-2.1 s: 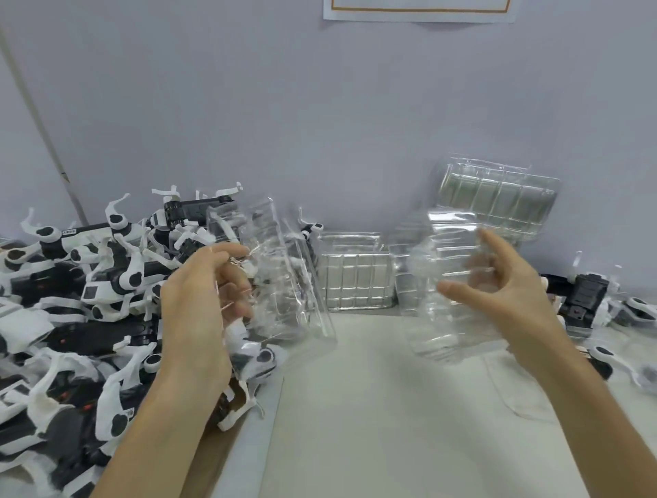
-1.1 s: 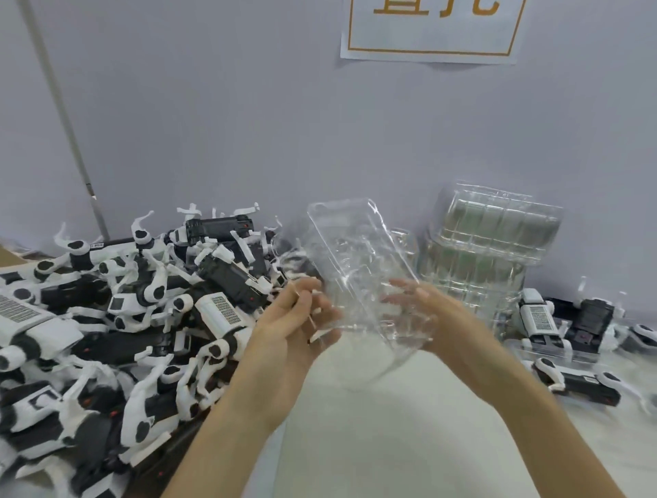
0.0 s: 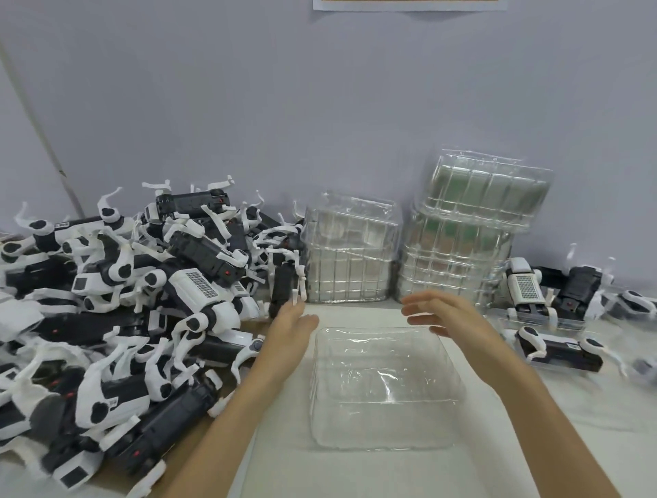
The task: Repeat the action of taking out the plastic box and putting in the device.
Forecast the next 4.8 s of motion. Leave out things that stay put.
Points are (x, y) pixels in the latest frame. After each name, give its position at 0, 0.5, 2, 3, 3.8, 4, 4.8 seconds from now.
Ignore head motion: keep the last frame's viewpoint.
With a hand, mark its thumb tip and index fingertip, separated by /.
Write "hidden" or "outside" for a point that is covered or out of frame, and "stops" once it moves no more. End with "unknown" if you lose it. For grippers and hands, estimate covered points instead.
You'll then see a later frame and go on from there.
clear plastic tray: (384, 388) (384, 388) (382, 401) (372, 378) (369, 341) (373, 372) (461, 371)
black and white robot dog: (284, 282) (305, 243) (374, 355) (367, 349) (367, 337) (374, 352) (485, 344)
left hand: (313, 311)/(306, 293) (273, 243)/(285, 233) (318, 341)/(341, 332) (305, 329)/(312, 308) (344, 355)/(309, 303) (323, 340)/(311, 313) (307, 341)/(329, 335)
right hand: (421, 305)/(400, 303) (382, 279)/(365, 277) (379, 358)/(367, 327) (407, 340)/(404, 299) (401, 332)/(407, 294) (409, 344)/(412, 293) (398, 342)/(387, 320)

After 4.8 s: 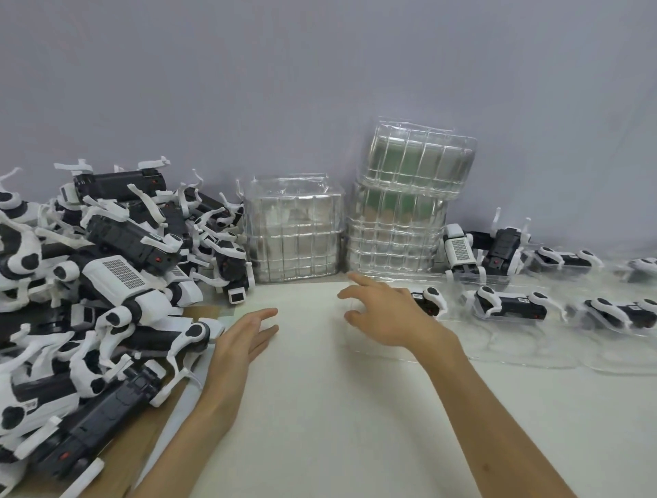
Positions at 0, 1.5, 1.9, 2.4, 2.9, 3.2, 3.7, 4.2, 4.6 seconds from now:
clear plastic tray: (400, 329) (494, 333) stops
nested clear plastic trays: (295, 203) (295, 203) (281, 203) (274, 254) (274, 262) (272, 266) (272, 266) (279, 264) (267, 262)
black and white robot dog: (419, 302) (501, 313) stops
left hand: (254, 319)/(277, 311) (265, 324)/(284, 322) (269, 329)/(283, 326) (261, 267)/(277, 268) (255, 268)/(282, 257) (259, 274)/(288, 265) (265, 272)/(288, 261) (265, 276)/(286, 265) (268, 287)/(277, 279)
right hand: (345, 310)/(335, 292) (410, 289)/(425, 277) (298, 227)/(295, 183) (280, 245)/(281, 238) (286, 247)/(284, 252) (291, 249)/(287, 256) (295, 248)/(289, 254) (293, 251)/(291, 236) (259, 308)/(277, 217)

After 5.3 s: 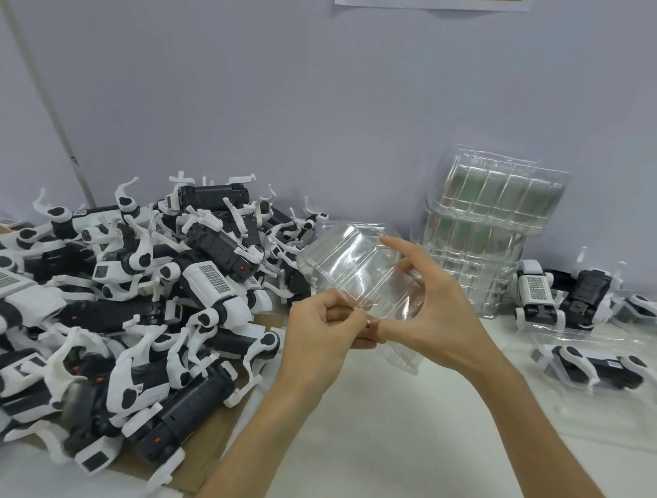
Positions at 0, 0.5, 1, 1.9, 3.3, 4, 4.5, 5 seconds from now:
nested clear plastic trays: (364, 279) (356, 286) (367, 290) (437, 261) (378, 214) (364, 224) stops
clear plastic tray: hidden hidden hidden (360, 313) (387, 349) (387, 349) (387, 349) (412, 384)
black and white robot dog: hidden hidden hidden hidden hidden (295, 260) (315, 255) (399, 282)
left hand: (359, 310)/(368, 311) (351, 308)/(367, 306) (362, 315)/(375, 312) (334, 315)/(349, 309) (355, 348)/(355, 312) (345, 336)/(332, 304) (355, 338)/(346, 307) (349, 349)/(338, 332)
right hand: (374, 329)/(378, 240) (351, 320)/(365, 252) (367, 319)/(376, 258) (433, 275)/(457, 231) (404, 255)/(402, 236) (284, 268)/(293, 249) (320, 235)/(313, 243) (416, 300)/(426, 292)

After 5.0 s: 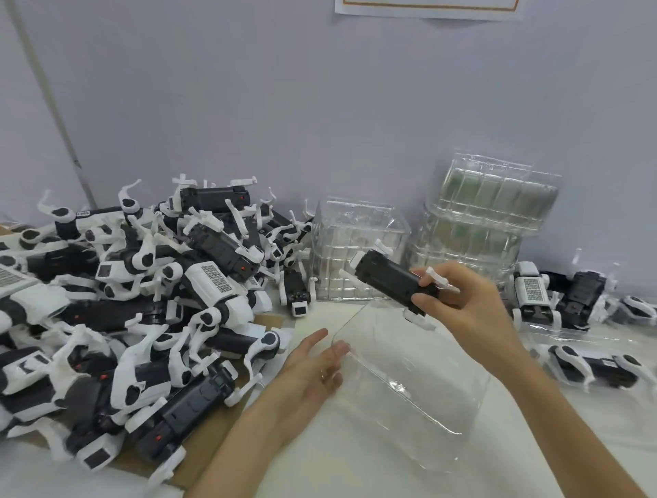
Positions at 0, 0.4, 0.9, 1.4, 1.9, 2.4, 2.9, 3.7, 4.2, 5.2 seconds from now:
clear plastic tray: (411, 382) (390, 380) (380, 376) (379, 374) (376, 369) (373, 370) (380, 370) (392, 360) (395, 340) (399, 353)
black and white robot dog: (397, 281) (432, 288) (407, 317) (398, 332) (398, 335) (396, 340) (403, 345) (399, 344) (401, 334) (400, 341)
left hand: (348, 347)/(337, 331) (319, 338)/(324, 325) (307, 329)/(313, 330) (311, 342)/(314, 337) (311, 343)/(314, 336) (309, 344)/(313, 336) (309, 344)/(311, 335) (332, 336)/(327, 328) (361, 351)/(340, 322) (341, 335)/(338, 320)
right hand: (414, 299)/(424, 290) (447, 306)/(454, 294) (421, 333)/(419, 317) (411, 358)/(400, 349) (416, 358)/(403, 358) (416, 365)/(396, 359) (423, 368)/(415, 368) (435, 323)/(432, 324) (424, 349)/(423, 286) (417, 328)/(419, 311)

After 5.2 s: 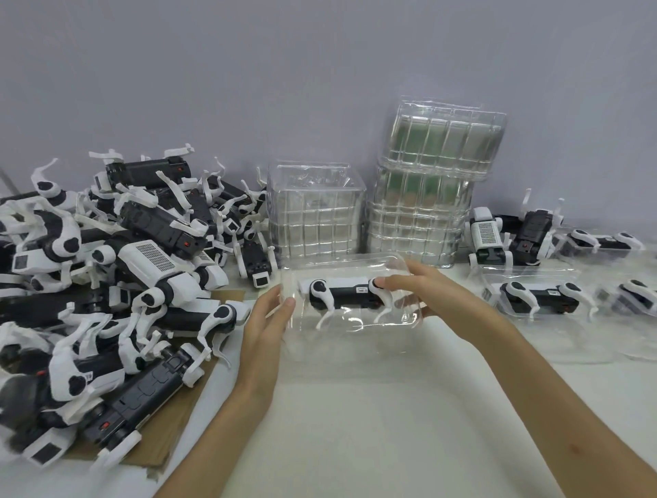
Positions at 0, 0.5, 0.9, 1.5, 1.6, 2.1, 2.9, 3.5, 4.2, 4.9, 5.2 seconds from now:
nested clear plastic trays: (317, 188) (317, 188) (317, 188) (317, 188) (317, 188) (317, 188) (317, 188) (302, 176) (322, 261) (319, 262) (317, 264)
clear plastic tray: (351, 308) (357, 318) (417, 317) (458, 326) (472, 328) (531, 328) (523, 321) stops
black and white robot dog: (349, 296) (357, 300) (418, 305) (473, 299) (492, 299) (516, 307) (520, 301) stops
left hand: (294, 299)/(293, 284) (295, 304)/(302, 291) (309, 304)/(318, 285) (299, 302)/(306, 281) (299, 303)/(307, 281) (299, 304)/(306, 282) (307, 312)/(320, 300) (300, 313)/(313, 316) (306, 277)/(323, 275) (296, 272)/(315, 268) (294, 276)/(312, 270)
right hand: (372, 283)/(376, 266) (316, 333)/(324, 319) (329, 312)/(312, 269) (388, 305)/(368, 289) (402, 307)/(376, 289) (480, 310)/(442, 286) (353, 258)/(348, 235) (329, 182)/(322, 178) (341, 263)/(340, 263) (339, 258)/(333, 261) (337, 260)/(331, 258)

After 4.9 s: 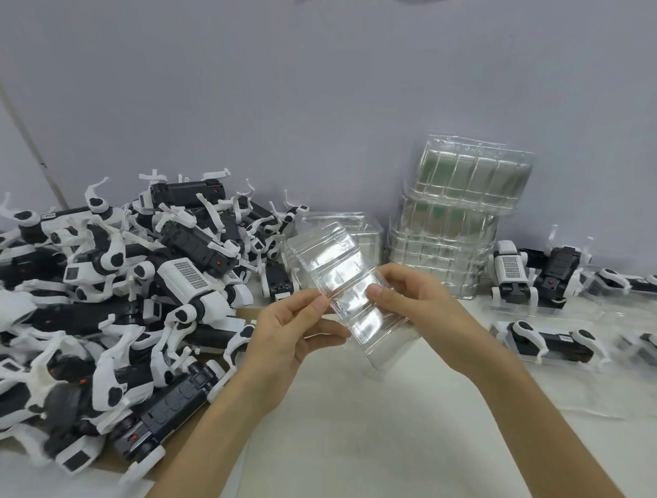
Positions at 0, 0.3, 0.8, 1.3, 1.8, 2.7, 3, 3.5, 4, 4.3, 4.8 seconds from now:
nested clear plastic trays: (347, 291) (345, 292) (344, 301) (333, 287) (338, 302) (308, 289) (301, 279) (306, 277) (303, 273) (304, 280) (306, 287)
clear plastic tray: hidden hidden hidden hidden (369, 270) (435, 271) (430, 317) stops
left hand: (326, 300)/(344, 297) (322, 302)/(340, 298) (338, 322)/(344, 306) (337, 310)/(351, 297) (333, 325)/(343, 320) (300, 302)/(307, 288) (291, 298)/(296, 287) (318, 307)/(318, 303) (316, 298)/(326, 286) (319, 303)/(325, 295) (321, 302)/(321, 305)
right hand: (367, 287)/(360, 290) (365, 289)/(358, 287) (349, 310)/(358, 292) (336, 327)/(350, 255) (375, 292)/(395, 233) (422, 299)/(420, 276) (430, 320)/(410, 297) (331, 304)/(335, 300) (318, 315)/(327, 295) (317, 317)/(323, 298) (315, 319)/(319, 299)

